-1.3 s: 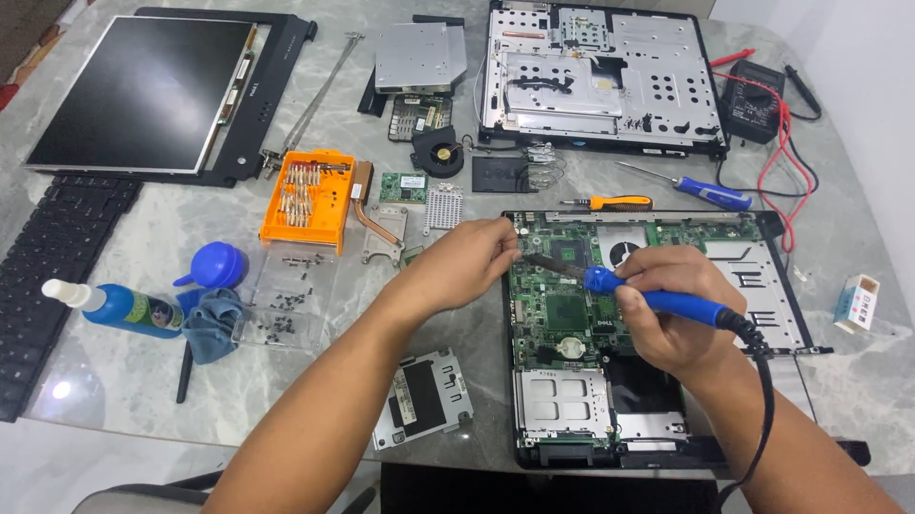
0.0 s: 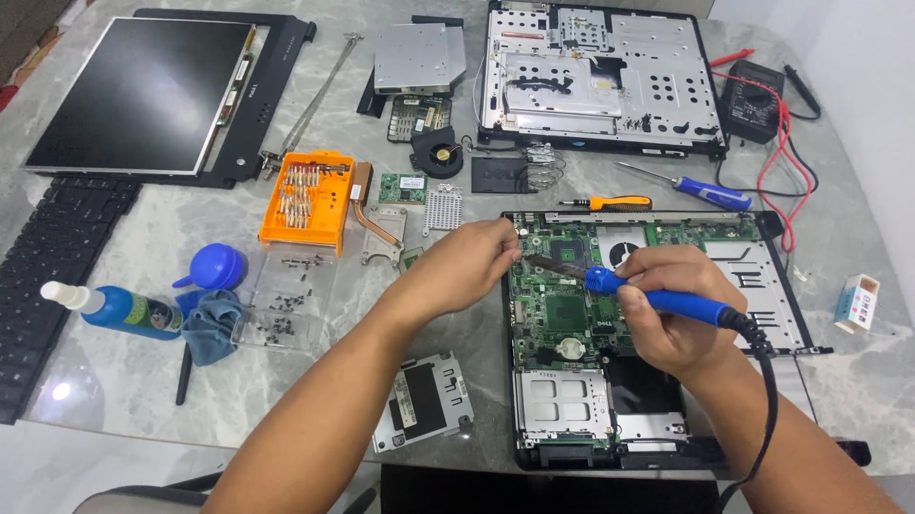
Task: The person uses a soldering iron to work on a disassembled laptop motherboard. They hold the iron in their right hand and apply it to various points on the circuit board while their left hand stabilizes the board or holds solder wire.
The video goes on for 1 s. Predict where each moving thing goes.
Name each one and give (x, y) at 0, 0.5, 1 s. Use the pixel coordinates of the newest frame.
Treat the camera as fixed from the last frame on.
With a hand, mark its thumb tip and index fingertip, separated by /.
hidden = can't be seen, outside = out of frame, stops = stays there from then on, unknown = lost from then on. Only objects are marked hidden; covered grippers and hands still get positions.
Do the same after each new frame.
blue soldering iron: (639, 293) (667, 269) (669, 248)
left hand: (511, 256)/(507, 258) (512, 239)/(503, 248) (497, 222)/(490, 239)
right hand: (623, 279)/(634, 287) (681, 257)/(691, 261) (685, 228)/(697, 233)

